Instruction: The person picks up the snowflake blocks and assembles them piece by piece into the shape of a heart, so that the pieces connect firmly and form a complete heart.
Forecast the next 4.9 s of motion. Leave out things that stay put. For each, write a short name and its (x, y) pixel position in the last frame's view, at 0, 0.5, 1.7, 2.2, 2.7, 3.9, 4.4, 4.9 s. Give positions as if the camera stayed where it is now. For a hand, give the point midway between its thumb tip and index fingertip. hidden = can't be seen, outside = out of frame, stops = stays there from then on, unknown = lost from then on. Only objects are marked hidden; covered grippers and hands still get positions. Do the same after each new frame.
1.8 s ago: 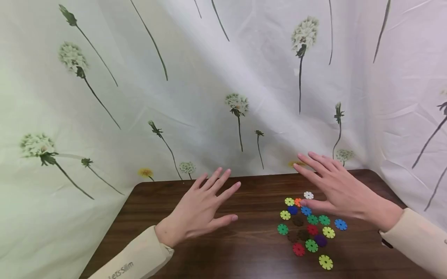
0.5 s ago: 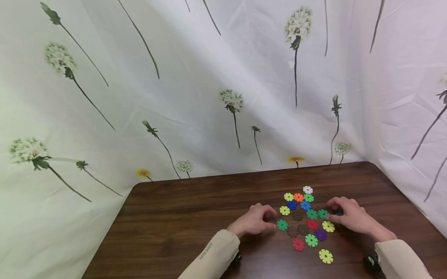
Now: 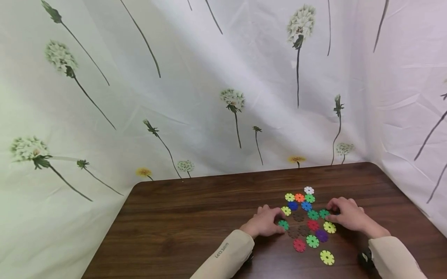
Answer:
green snowflake block: (284, 226) (282, 226) (250, 207) (245, 198) (244, 193) stops
green snowflake block: (324, 214) (324, 214) (305, 192) (277, 188) (262, 193) (257, 194) stops
left hand: (276, 225) (274, 228) (246, 207) (239, 198) (238, 194) stops
right hand: (317, 214) (317, 214) (298, 192) (270, 188) (257, 193) (251, 194) (248, 198) (249, 198)

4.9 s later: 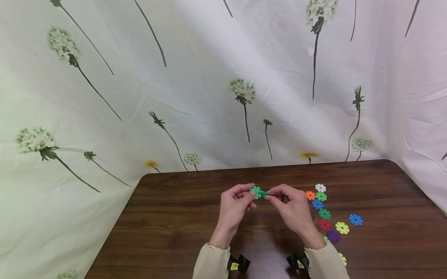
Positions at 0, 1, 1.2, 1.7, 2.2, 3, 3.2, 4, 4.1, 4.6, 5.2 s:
green snowflake block: (264, 194) (266, 191) (265, 191) (261, 197) (263, 200) (262, 202) (262, 202) (262, 203) stops
yellow snowflake block: (295, 209) (295, 209) (295, 209) (295, 209) (295, 208) (293, 209) (293, 202) (284, 189) (281, 189) (273, 192) (270, 193)
right hand: (258, 196) (261, 193) (272, 188) (291, 193) (285, 207) (285, 207) (286, 201) (275, 188) (273, 188) (265, 191) (261, 192)

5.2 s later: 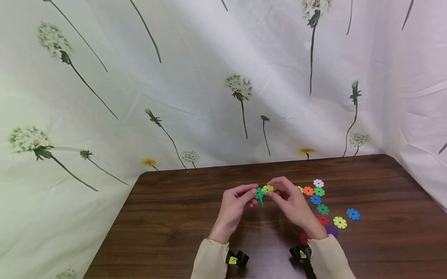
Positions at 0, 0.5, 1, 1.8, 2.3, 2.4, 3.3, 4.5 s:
green snowflake block: (259, 193) (257, 193) (260, 193) (264, 197) (257, 190) (256, 190) (252, 186) (252, 186)
green snowflake block: (261, 201) (260, 202) (262, 202) (274, 199) (266, 188) (265, 187) (262, 184) (260, 185)
yellow snowflake block: (267, 189) (266, 189) (266, 188) (263, 186) (252, 182) (250, 182) stops
brown snowflake block: hidden hidden hidden hidden (307, 210) (307, 210) (307, 209) (300, 196)
left hand: (248, 188) (247, 188) (249, 188) (254, 195) (248, 192) (246, 191) stops
right hand: (259, 189) (257, 189) (257, 188) (269, 182) (298, 184) (299, 189) (296, 211) (290, 196)

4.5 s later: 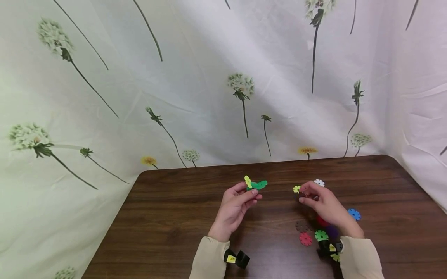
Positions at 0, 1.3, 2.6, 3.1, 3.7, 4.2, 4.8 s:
green snowflake block: (253, 186) (256, 189) (259, 191) (259, 191) (261, 189) (261, 190) (259, 195)
green snowflake block: (261, 184) (266, 188) (270, 192) (269, 191) (269, 190) (270, 191) (269, 193)
yellow snowflake block: (248, 181) (253, 184) (258, 187) (257, 186) (257, 182) (258, 183) (255, 187)
brown snowflake block: (301, 196) (287, 187) (280, 189) stops
left hand: (248, 188) (252, 192) (255, 193) (256, 192) (255, 191) (255, 191) (260, 194)
right hand: (290, 196) (280, 185) (273, 188) stops

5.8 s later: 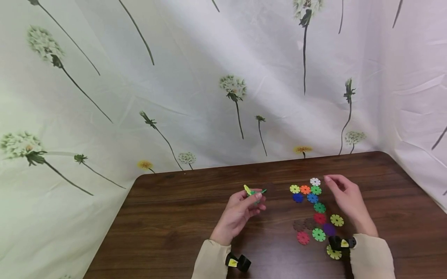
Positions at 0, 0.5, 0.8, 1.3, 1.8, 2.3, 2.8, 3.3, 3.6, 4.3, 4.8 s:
green snowflake block: (254, 196) (255, 199) (255, 201) (256, 202) (255, 202) (254, 201) (254, 201) (254, 202) (255, 203) (258, 205) (259, 206)
yellow snowflake block: (247, 190) (247, 190) (246, 190) (246, 192) (245, 191) (244, 192) (243, 193) (243, 195) (243, 195) (245, 200) (245, 200)
blue snowflake block: (350, 212) (350, 212) (350, 211) (351, 211) (353, 209) (343, 193) (330, 183) (297, 186) (282, 189) (273, 189) (273, 188)
right hand: (316, 178) (338, 198) (339, 208) (340, 210) (342, 207) (334, 191) (321, 183) (290, 185) (274, 189) (267, 191) (266, 191)

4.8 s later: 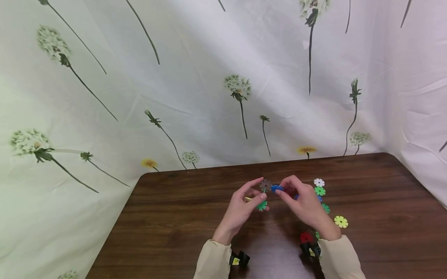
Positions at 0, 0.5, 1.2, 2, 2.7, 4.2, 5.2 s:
green snowflake block: (262, 205) (261, 204) (259, 206) (259, 206) (256, 204) (253, 202) (253, 201)
yellow snowflake block: (248, 199) (247, 198) (246, 199) (246, 199) (244, 197) (240, 195) (239, 195)
brown snowflake block: (265, 186) (264, 185) (263, 187) (263, 186) (260, 185) (256, 183) (256, 183)
blue snowflake block: (277, 188) (274, 188) (272, 189) (271, 188) (269, 188) (265, 185) (265, 185)
left hand: (255, 186) (254, 185) (253, 188) (254, 188) (251, 186) (246, 183) (246, 184)
right hand: (270, 191) (268, 191) (265, 193) (263, 192) (267, 191) (334, 212) (332, 220)

